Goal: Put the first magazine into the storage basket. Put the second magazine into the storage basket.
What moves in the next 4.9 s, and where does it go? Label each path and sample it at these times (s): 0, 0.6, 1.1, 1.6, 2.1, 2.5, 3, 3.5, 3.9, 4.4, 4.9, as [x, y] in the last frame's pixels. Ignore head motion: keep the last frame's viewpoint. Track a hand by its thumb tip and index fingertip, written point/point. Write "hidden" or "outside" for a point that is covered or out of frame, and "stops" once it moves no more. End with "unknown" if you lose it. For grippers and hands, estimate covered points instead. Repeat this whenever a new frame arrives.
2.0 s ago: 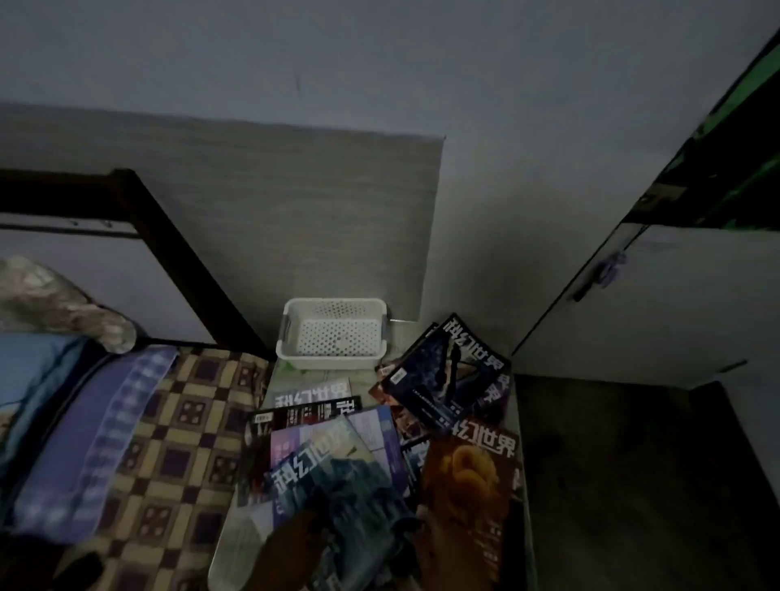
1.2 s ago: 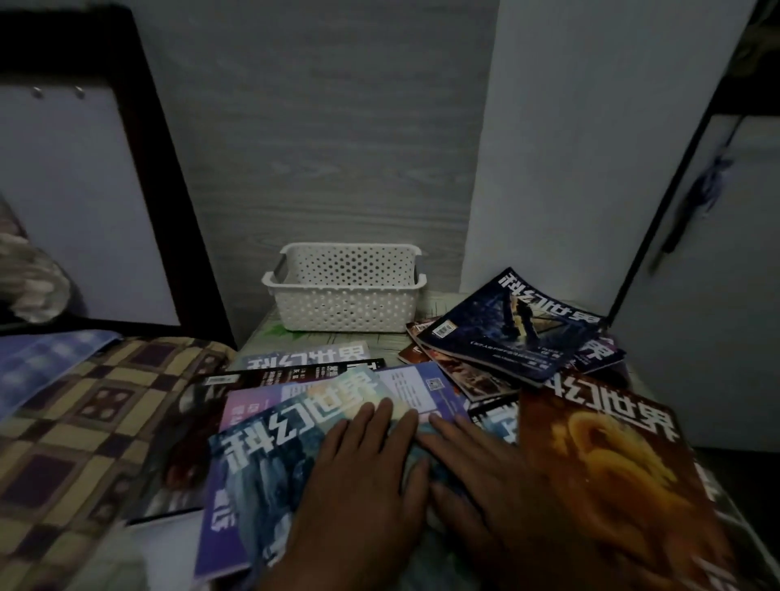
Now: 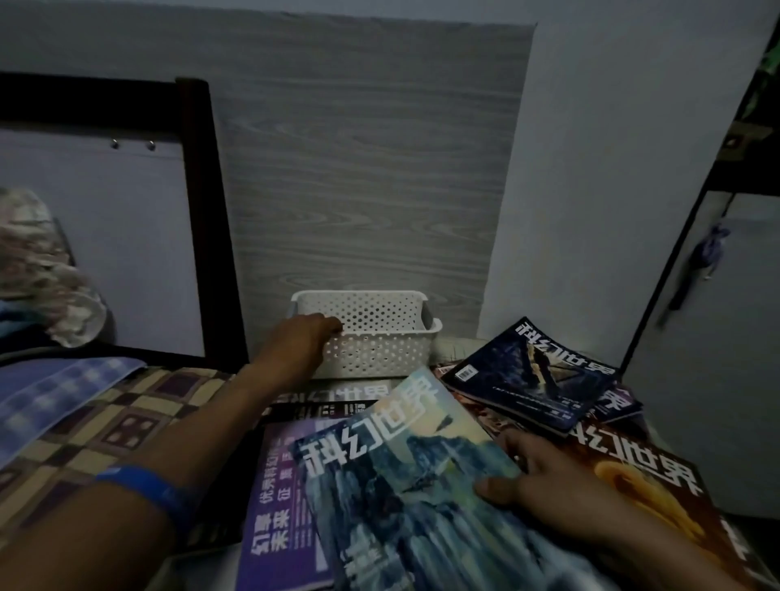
teal waterfall cover magazine: [420, 500] [401, 234] [361, 258] [354, 278] [357, 276] [357, 276] hidden hidden hidden hidden hidden
dark blue magazine with gold streak: [533, 375] [533, 375] [533, 375] [534, 374] [541, 366] [469, 441] [369, 210] [347, 270] [339, 286] stops
grey magazine with purple back cover: [280, 500] [280, 500] [280, 500] [280, 500] [280, 500] [280, 500] [280, 500] [280, 500] [378, 484] [360, 475] [377, 315]
left hand: [316, 344]/[338, 328] [333, 316]/[341, 293] [313, 286]/[313, 281] [332, 310]/[325, 281] [431, 355]/[426, 385] [413, 439]/[428, 412] [320, 232]/[326, 215] [305, 280]/[304, 265] [340, 442]/[339, 413] [315, 406]/[343, 402] [282, 270]/[271, 249]
right hand: [470, 487]/[474, 466] [455, 255]/[457, 237] [403, 269]/[399, 259] [466, 389]/[477, 360] [554, 389]/[551, 367] [513, 470]/[506, 421] [440, 232]/[431, 230] [403, 285]/[399, 283] [401, 399]/[394, 397] [447, 542]/[415, 500] [458, 335]/[444, 310]

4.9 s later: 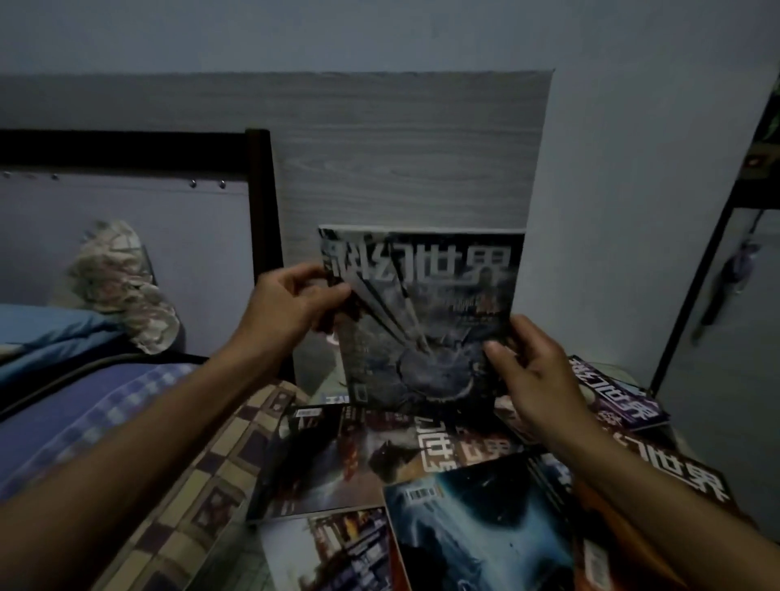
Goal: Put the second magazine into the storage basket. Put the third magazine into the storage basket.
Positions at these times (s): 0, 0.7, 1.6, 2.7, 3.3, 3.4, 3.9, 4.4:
grey magazine with purple back cover: [420, 323] [394, 246] [393, 297] hidden hidden hidden hidden hidden
black, red and amber cover magazine: [360, 457] [360, 457] [360, 468] [384, 320] [390, 290] [394, 292] [399, 302] [399, 302]
black magazine with blue glow: [487, 530] [487, 530] [487, 530] [487, 530] [487, 530] [487, 530] [487, 530] outside
left hand: [342, 288]/[335, 272] [343, 266]/[343, 289] [375, 430]/[362, 406] [333, 320]/[340, 301] [348, 296]/[359, 297] [346, 292]/[352, 293] [338, 413]/[337, 396] [464, 526]/[445, 496]
right hand: [486, 342]/[474, 321] [442, 258]/[437, 259] [435, 420]/[429, 415] [436, 323]/[428, 313] [429, 299]/[427, 287] [416, 306]/[433, 277] [447, 415]/[438, 402] [473, 555]/[455, 520]

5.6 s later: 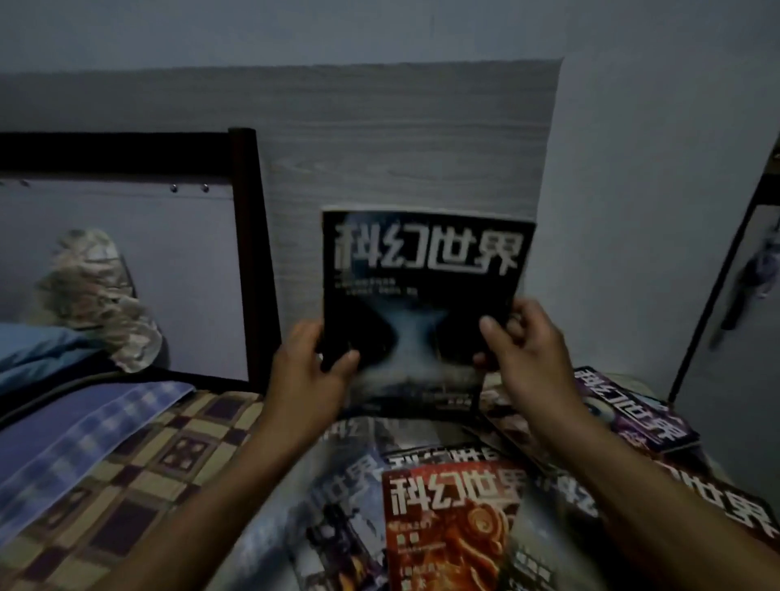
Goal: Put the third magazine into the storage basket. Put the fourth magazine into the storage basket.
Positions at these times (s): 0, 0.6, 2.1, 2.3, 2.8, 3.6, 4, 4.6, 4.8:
black magazine with blue glow: [417, 314] [395, 303] [395, 307] [395, 307] hidden hidden hidden hidden hidden
brown magazine with golden dragon: [725, 506] hidden [523, 378] [454, 383] [397, 267] [410, 315] stops
planet and desert cover magazine: [573, 542] [573, 542] [573, 542] [573, 542] [573, 542] [573, 542] outside [558, 371] [469, 412]
left hand: [354, 345]/[350, 315] [351, 322]/[349, 303] [422, 366]/[445, 351] [368, 390]/[385, 374] [337, 274]/[340, 261] [490, 450]/[499, 433] [565, 543]/[531, 483] [457, 348]/[481, 297] [387, 417]/[405, 374]
right hand: [483, 318]/[483, 304] [436, 304]/[443, 288] [587, 395]/[583, 374] [521, 387]/[512, 371] [444, 272]/[443, 266] [585, 476]/[583, 477] outside/[689, 585] [649, 365]/[644, 346] [556, 434]/[552, 423]

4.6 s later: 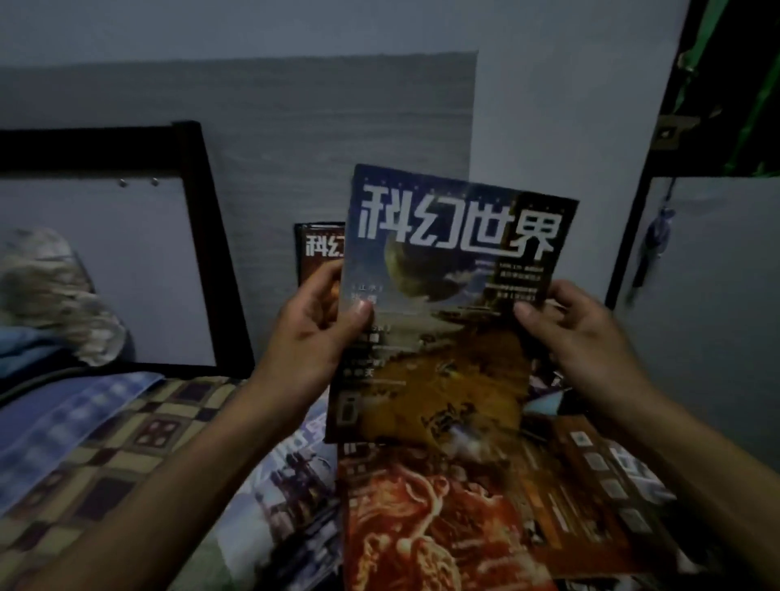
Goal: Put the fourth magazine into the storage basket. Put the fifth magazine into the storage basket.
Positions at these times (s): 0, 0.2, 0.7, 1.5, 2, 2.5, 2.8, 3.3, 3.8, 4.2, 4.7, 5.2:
planet and desert cover magazine: [441, 311] [386, 355] [331, 229] [349, 286] [349, 286] [349, 286] [349, 286] hidden hidden hidden hidden hidden
red magazine with ornate lion: [433, 524] [433, 524] [433, 524] [433, 524] [427, 534] [382, 360] [340, 368] [337, 228] [348, 283] [342, 288] stops
lavender magazine with industrial tower: [286, 506] [286, 506] [286, 506] [286, 506] [286, 506] [286, 506] [286, 506] [286, 506] [286, 506] [286, 506] [277, 580] [250, 477]
left hand: [367, 300]/[375, 256] [328, 369]/[340, 332] [287, 252]/[290, 235] [353, 370]/[352, 365] [362, 412]/[359, 415] [322, 348]/[315, 288] [295, 411]/[300, 380] [297, 263]/[294, 250] [314, 313]/[312, 300] [277, 386]/[273, 375] [253, 490]/[222, 443] [234, 404]/[234, 376]
right hand: [519, 305]/[514, 291] [466, 371]/[458, 360] [392, 243]/[385, 244] [428, 369]/[425, 367] [461, 493]/[481, 474] [471, 338]/[461, 328] [432, 384]/[420, 367] [396, 244]/[396, 242] [387, 300]/[395, 292] [382, 386]/[380, 383] [341, 508]/[358, 492] [374, 402]/[364, 401]

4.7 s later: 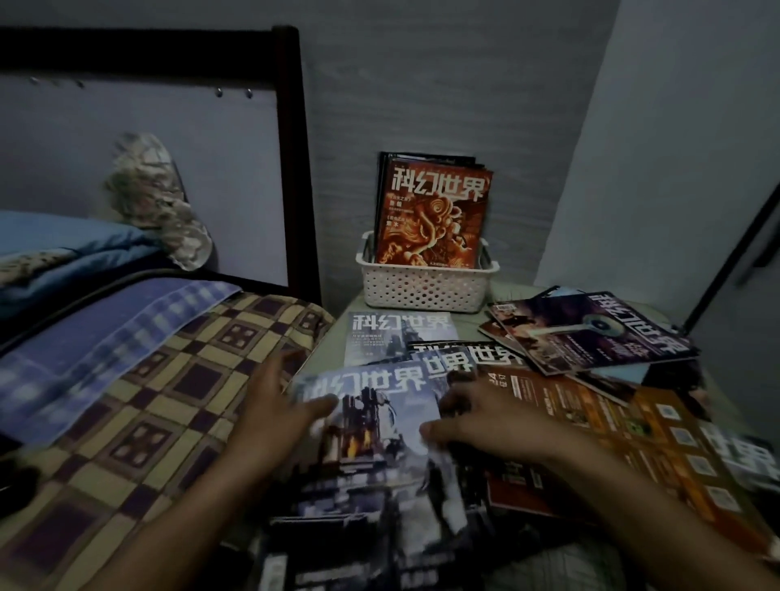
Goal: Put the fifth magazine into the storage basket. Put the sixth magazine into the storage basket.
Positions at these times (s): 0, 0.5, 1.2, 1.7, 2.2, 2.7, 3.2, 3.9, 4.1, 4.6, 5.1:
lavender magazine with industrial tower: [372, 469] [389, 360] [441, 197] [435, 197] [437, 222] [437, 222] [437, 222] [437, 222] [437, 222] hidden hidden
dark magazine with sci-fi characters: [469, 487] [469, 487] [469, 487] [469, 487] [469, 487] [437, 467] [441, 309] [433, 183] [440, 154] [427, 219] [426, 219]
left hand: [335, 395]/[308, 349] [346, 305]/[341, 281] [370, 232]/[366, 210] [379, 218]/[381, 208] [396, 304]/[391, 285] [378, 354]/[366, 341] [393, 292]/[396, 230] [364, 228]/[360, 209] [383, 188]/[383, 168] [383, 249]/[379, 229] [412, 378]/[412, 362]
right hand: [419, 426]/[434, 416] [472, 331]/[461, 329] [515, 224]/[514, 224] [475, 231]/[477, 232] [488, 289]/[488, 278] [486, 478]/[497, 456] [492, 326]/[493, 286] [499, 218]/[501, 211] [494, 184]/[497, 180] [464, 256]/[477, 238] [505, 366]/[502, 356]

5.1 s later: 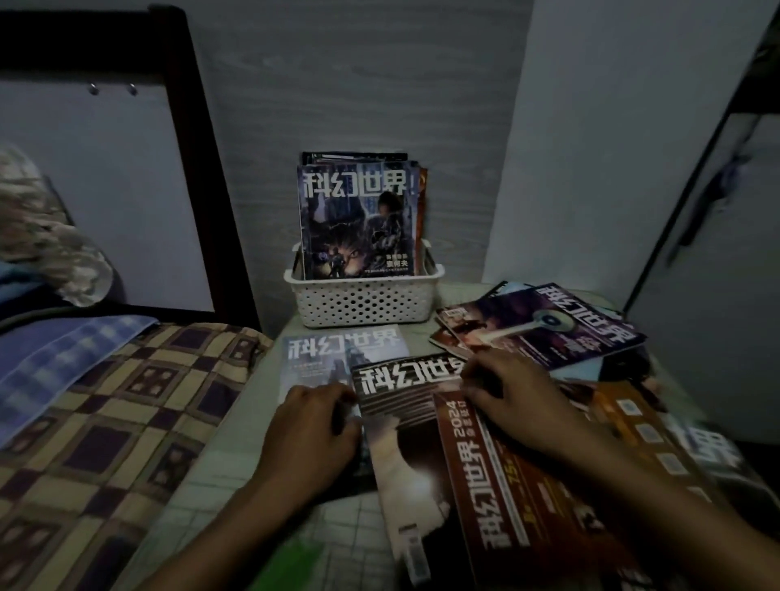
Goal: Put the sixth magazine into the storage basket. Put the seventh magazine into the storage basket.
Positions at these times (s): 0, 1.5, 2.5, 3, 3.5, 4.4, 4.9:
sepia magazine with dark sphere: [420, 463] [361, 253] [362, 234] [363, 226] [360, 225] [355, 217] [355, 217]
pale blue magazine with spacecraft: [331, 372] [331, 372] [331, 372] [331, 372] [331, 372] [351, 409] [351, 311]
left hand: [358, 414]/[357, 393] [297, 286]/[300, 242] [344, 244]/[323, 223] [345, 222]/[317, 189] [343, 235]/[317, 205] [323, 367]/[301, 368] [288, 309]/[300, 286]
right hand: [460, 386]/[456, 375] [420, 272]/[411, 256] [383, 240]/[393, 214] [384, 228]/[405, 190] [391, 229]/[409, 191] [408, 413]/[426, 409] [429, 296]/[421, 278]

